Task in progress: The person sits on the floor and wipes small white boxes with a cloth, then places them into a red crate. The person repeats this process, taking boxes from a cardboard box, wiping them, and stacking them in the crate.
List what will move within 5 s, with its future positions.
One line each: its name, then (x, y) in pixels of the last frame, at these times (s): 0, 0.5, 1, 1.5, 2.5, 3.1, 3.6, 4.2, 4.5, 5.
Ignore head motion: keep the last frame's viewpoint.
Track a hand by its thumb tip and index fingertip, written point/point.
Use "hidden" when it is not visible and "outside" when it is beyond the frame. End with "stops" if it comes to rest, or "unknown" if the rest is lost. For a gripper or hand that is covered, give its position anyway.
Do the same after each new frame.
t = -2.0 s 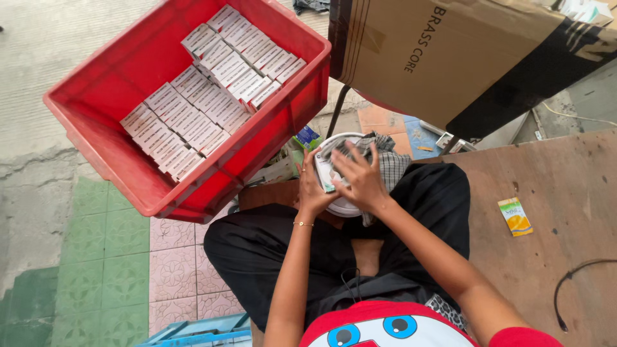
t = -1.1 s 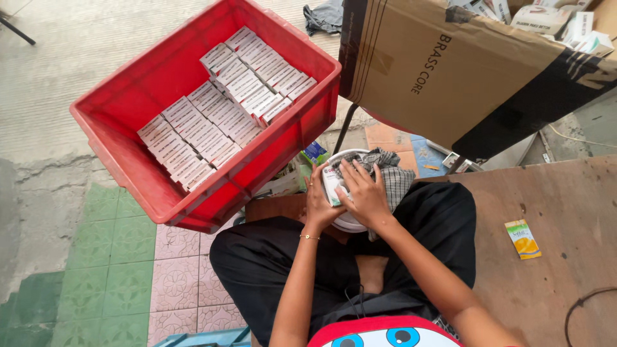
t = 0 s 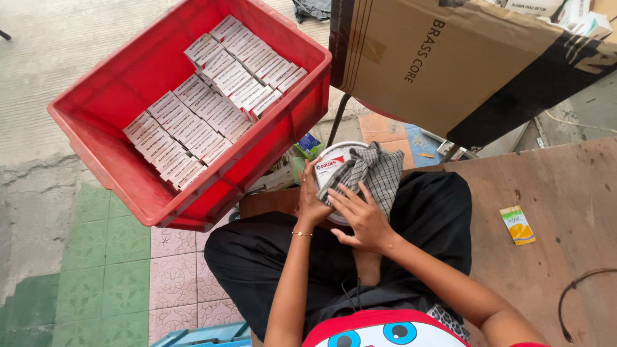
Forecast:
right hand: (330, 231)/(326, 197) (326, 193)/(327, 167) (324, 218)/(322, 185) (328, 199)/(331, 171) (326, 189)/(329, 163) (329, 199)/(332, 169) (324, 217)/(323, 183) (335, 202)/(337, 177) (330, 192)/(333, 165) (325, 206)/(317, 182)

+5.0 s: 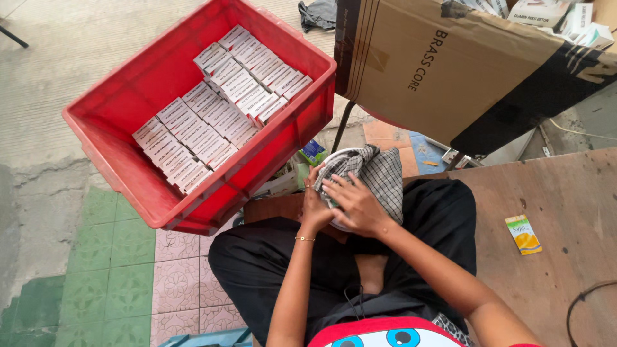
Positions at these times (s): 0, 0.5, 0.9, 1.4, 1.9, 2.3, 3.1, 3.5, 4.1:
small white box: (329, 187) (337, 182) (339, 183) (345, 185) (337, 185) (337, 185) (337, 188) (335, 187) (331, 182)
left hand: (346, 207)/(322, 167) (350, 208)/(323, 165) (354, 208)/(326, 157) (360, 209)/(332, 155) (350, 211)/(330, 165) (349, 212)/(333, 165) (349, 211)/(332, 165) (348, 212)/(335, 166) (349, 203)/(310, 162)
right hand: (329, 212)/(321, 188) (349, 214)/(347, 190) (365, 189)/(360, 188) (391, 182)/(388, 176) (354, 228)/(336, 210) (348, 219)/(331, 201) (349, 186)/(333, 176) (354, 217)/(335, 208) (350, 216)/(338, 188)

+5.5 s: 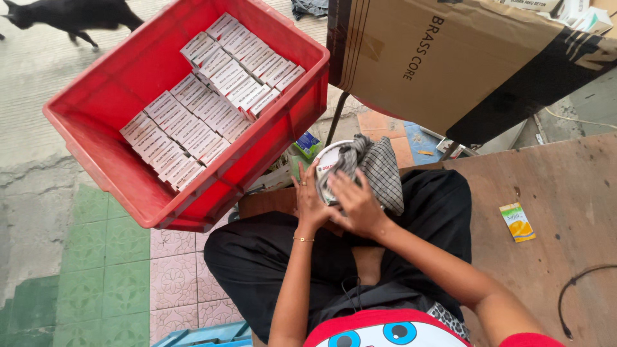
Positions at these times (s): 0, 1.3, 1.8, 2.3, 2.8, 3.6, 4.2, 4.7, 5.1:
small white box: (328, 178) (330, 176) (275, 142) (247, 90) (255, 94) (263, 94) (255, 98) stops
left hand: (352, 215)/(317, 163) (338, 175)/(322, 158) (264, 166)/(246, 142) (211, 80)/(224, 97) (232, 72)/(233, 98) (241, 81)/(244, 96) (256, 125)/(251, 115) stops
right hand: (326, 212)/(326, 181) (354, 210)/(352, 208) (306, 171)/(307, 142) (268, 91)/(263, 70) (269, 90)/(271, 86) (275, 90)/(276, 90) (263, 96)/(276, 93) (283, 121)/(274, 119) (283, 115)/(280, 107)

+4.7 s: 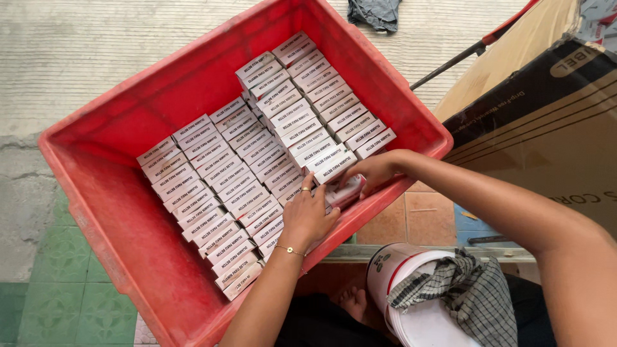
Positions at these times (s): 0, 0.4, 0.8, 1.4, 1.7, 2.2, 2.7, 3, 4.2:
right hand: (360, 200)/(342, 185) (358, 188)/(355, 176) (357, 181)/(329, 166) (353, 179)/(340, 164) (354, 177)/(354, 172) (358, 190)/(337, 178) (348, 183)/(348, 178) (354, 197)/(348, 189) (382, 148)/(384, 144)

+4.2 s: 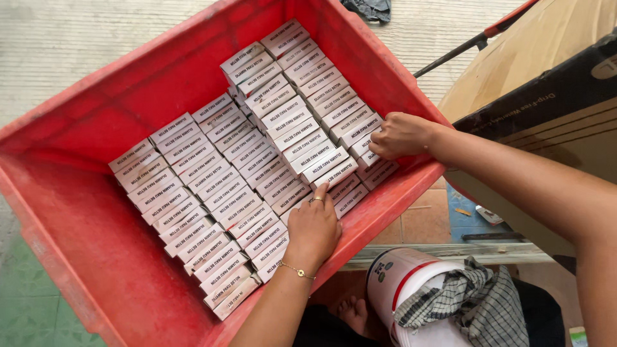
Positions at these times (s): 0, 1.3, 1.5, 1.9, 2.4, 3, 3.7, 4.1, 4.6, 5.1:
small white box: (335, 174) (331, 175) (330, 180) (345, 199) hidden hidden hidden hidden hidden hidden
left hand: (338, 225)/(325, 198) (333, 222)/(311, 208) (331, 223)/(308, 211) (331, 216)/(307, 204) (357, 199)/(314, 194) outside outside outside outside outside
right hand: (383, 150)/(385, 145) (342, 200)/(335, 198) (346, 207)/(347, 205) (337, 195)/(340, 199) (325, 192)/(311, 165) outside outside outside outside outside

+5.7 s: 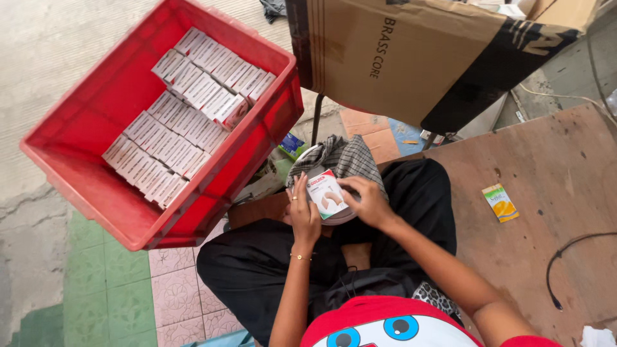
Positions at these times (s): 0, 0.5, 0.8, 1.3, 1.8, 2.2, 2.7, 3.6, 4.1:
grey checkered cloth: (342, 159) (342, 165) (350, 161) (353, 162) (355, 167) (352, 164) (355, 170) (353, 171) (356, 161)
left hand: (311, 206)/(307, 177) (325, 209)/(311, 171) (322, 212)/(305, 174) (343, 221)/(310, 176) (335, 214)/(314, 168) stops
right hand: (342, 192)/(336, 183) (322, 161)/(324, 160) (328, 182)/(333, 180) (330, 198)/(322, 190) (332, 216)/(318, 192) (323, 204)/(311, 183) (323, 222)/(314, 205) (320, 231)/(310, 205) (334, 196)/(325, 176)

